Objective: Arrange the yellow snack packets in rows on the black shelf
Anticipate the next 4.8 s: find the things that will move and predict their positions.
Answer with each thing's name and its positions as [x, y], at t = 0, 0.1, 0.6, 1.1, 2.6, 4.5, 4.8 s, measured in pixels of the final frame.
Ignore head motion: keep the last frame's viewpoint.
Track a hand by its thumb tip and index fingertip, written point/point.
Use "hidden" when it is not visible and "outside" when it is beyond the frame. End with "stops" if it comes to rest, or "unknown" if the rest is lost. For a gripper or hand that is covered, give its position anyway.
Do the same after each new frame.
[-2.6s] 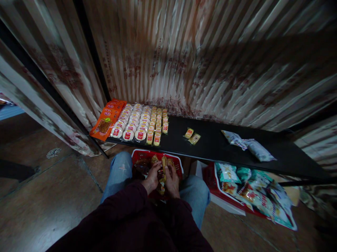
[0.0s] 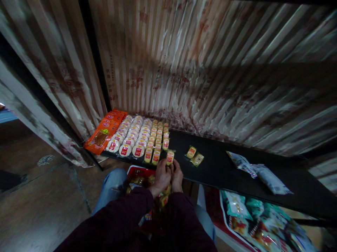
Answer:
small stack of yellow snack packets: [170, 157] [169, 154] [167, 148] [167, 148] [166, 148] [165, 151] [165, 151]
left hand: [167, 169]/[170, 160] [168, 166]/[170, 158] [171, 159]/[172, 153] [172, 161]/[171, 153] [165, 169]/[170, 156] unknown

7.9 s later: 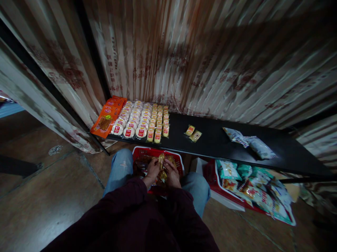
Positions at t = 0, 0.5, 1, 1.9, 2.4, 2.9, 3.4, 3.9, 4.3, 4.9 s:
small stack of yellow snack packets: [161, 161] [159, 162] [158, 164] [158, 168] [160, 163] [162, 163] [166, 160] [167, 155] [170, 151] [170, 143]
right hand: [165, 164]/[165, 160] [165, 164]/[165, 160] [164, 164]/[164, 160] [161, 164]/[161, 162] [160, 166]/[160, 164] [162, 167]/[162, 164] [166, 166]/[166, 162] [168, 162]/[169, 157] [170, 157]/[170, 152] [170, 148]/[171, 144]

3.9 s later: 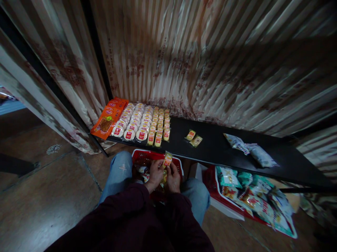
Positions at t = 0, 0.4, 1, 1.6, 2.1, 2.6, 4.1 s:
small stack of yellow snack packets: [167, 160] [170, 155] [170, 147] [170, 141] [168, 139] stops
left hand: [162, 167]/[165, 163] [164, 163]/[168, 158] [166, 157]/[169, 152] [167, 153]/[171, 146] [167, 152]/[170, 143] [168, 153]/[171, 143] [167, 156]/[172, 145]
right hand: [168, 167]/[169, 161] [170, 162]/[170, 157] [170, 152]/[171, 148] [170, 146]/[171, 143] [169, 143]/[169, 141] [169, 144]/[168, 140] [174, 138]/[172, 136]

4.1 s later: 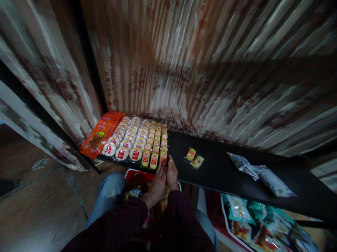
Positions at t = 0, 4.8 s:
left hand: [163, 180]/[169, 167] [156, 198]/[159, 190]

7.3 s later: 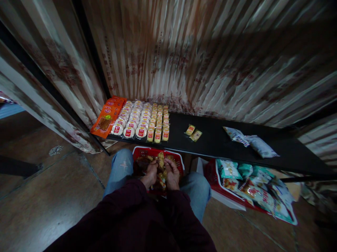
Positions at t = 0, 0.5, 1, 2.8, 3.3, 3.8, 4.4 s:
small stack of yellow snack packets: [161, 160] [161, 161] [161, 161] [168, 157] [170, 145] [168, 138] [166, 138]
left hand: [160, 162]/[160, 160] [159, 164]/[159, 162] [162, 163]/[160, 162] [163, 165]/[167, 159] [165, 155]/[169, 149] [164, 148]/[167, 140] [164, 151]/[169, 143]
right hand: [166, 163]/[165, 160] [165, 164]/[162, 162] [164, 164]/[164, 162] [168, 163]/[169, 158] [170, 150]/[170, 145] [169, 143]/[169, 139] [169, 143]/[168, 139]

